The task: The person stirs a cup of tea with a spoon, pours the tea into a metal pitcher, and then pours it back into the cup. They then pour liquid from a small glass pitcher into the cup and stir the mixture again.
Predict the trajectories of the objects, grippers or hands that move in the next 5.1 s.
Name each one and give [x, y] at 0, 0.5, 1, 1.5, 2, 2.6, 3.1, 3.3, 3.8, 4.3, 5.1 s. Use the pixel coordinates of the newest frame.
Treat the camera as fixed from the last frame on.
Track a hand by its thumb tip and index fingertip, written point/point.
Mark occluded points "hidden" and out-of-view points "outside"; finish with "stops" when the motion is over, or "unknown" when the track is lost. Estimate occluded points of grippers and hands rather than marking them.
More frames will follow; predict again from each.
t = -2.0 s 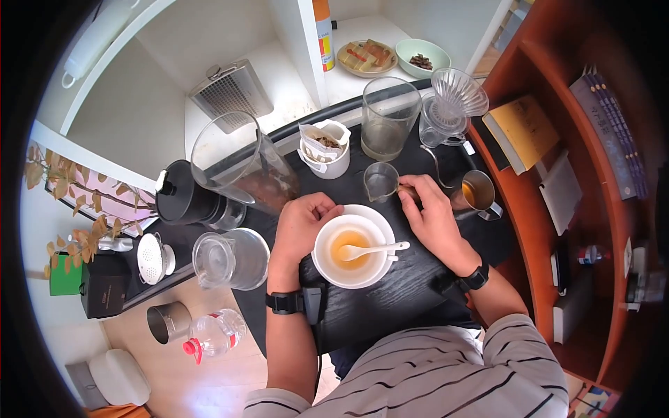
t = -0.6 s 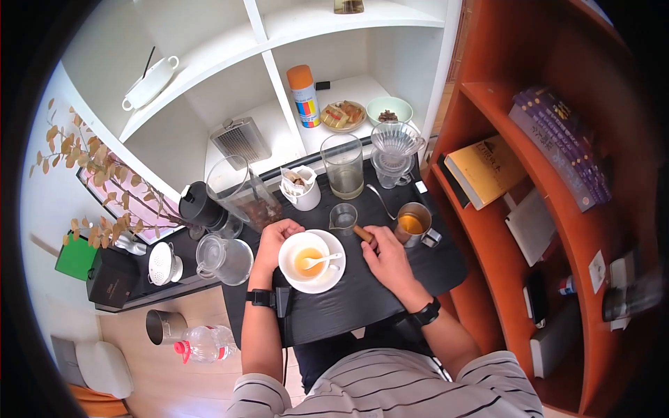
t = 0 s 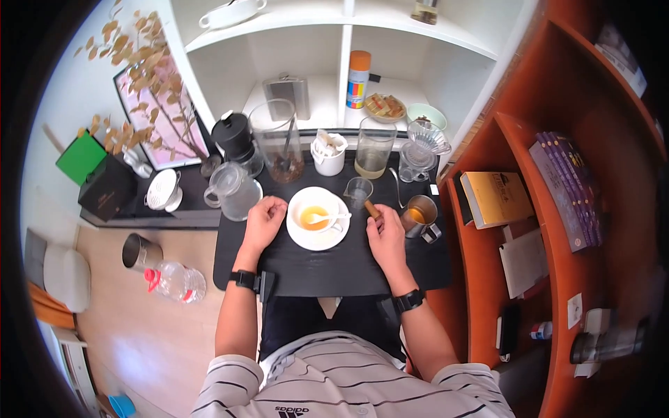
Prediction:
steel gooseneck pitcher: [419, 215] [419, 215] [419, 215] [419, 215] [419, 215] [414, 216] [409, 219] [409, 224] [414, 234] [412, 232] [419, 215]
right hand: [370, 220]/[375, 207] [370, 218]/[376, 207] [370, 218]/[375, 206] [380, 238]/[387, 219] [437, 236]/[443, 226] [437, 227]/[429, 231] [428, 229]/[425, 246] [429, 231]/[427, 250] [439, 240]/[439, 259] [439, 229]/[441, 252] [442, 204]/[448, 227]

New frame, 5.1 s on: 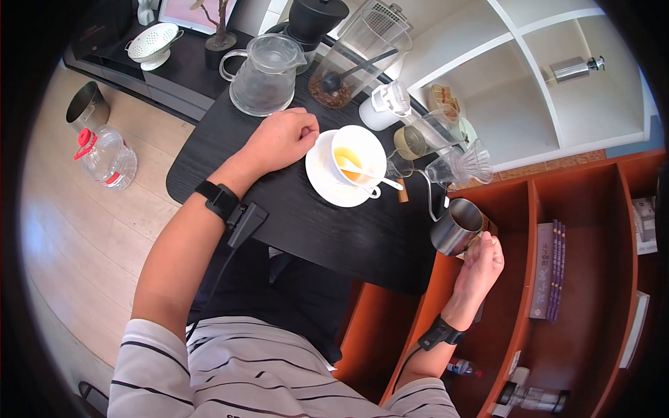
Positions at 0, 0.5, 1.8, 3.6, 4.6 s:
steel gooseneck pitcher: [458, 227] [481, 224] [456, 215] [462, 211] [440, 221]
right hand: [487, 231]/[482, 254] [515, 229]/[509, 252] [486, 211]/[483, 234] [493, 207]/[490, 232] [467, 237]/[457, 254]

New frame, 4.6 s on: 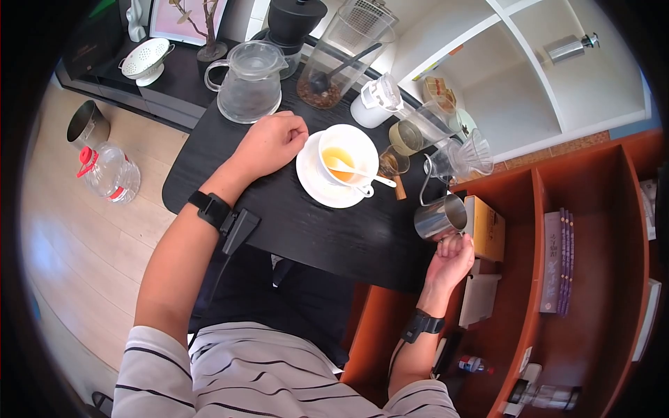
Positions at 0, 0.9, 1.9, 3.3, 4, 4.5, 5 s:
small glass pitcher with wooden handle: [393, 162] [393, 162] [393, 162] [393, 162] [393, 179] [396, 185] [397, 185]
right hand: [469, 233]/[459, 251] [450, 232]/[444, 227] [408, 219]/[410, 215] [401, 205]/[413, 203] [398, 207]/[395, 206] [398, 216]/[403, 211] [398, 218]/[404, 213]

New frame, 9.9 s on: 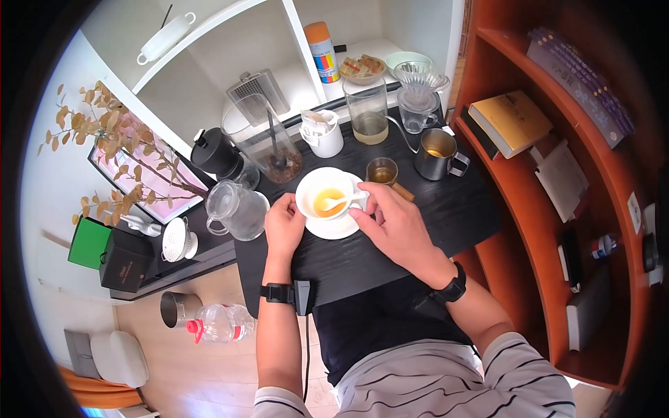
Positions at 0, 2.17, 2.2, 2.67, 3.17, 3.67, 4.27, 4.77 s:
right hand: [356, 213]/[363, 188] [354, 186]/[347, 184] [354, 187]/[347, 184] [352, 193]/[347, 190] [352, 194]/[346, 189] [352, 195]/[345, 189] [351, 199]/[345, 192] [367, 212]/[358, 206]

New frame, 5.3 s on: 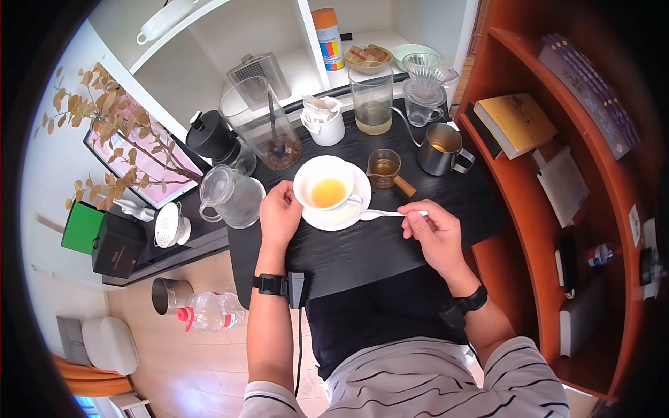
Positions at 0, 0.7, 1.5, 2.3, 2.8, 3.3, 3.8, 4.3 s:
right hand: [409, 215]/[399, 209] [400, 222]/[393, 210] [401, 223]/[404, 216] [402, 185]/[408, 177] [362, 206]/[365, 194] [350, 199]/[349, 206] [347, 195]/[347, 209] [353, 194]/[353, 211]

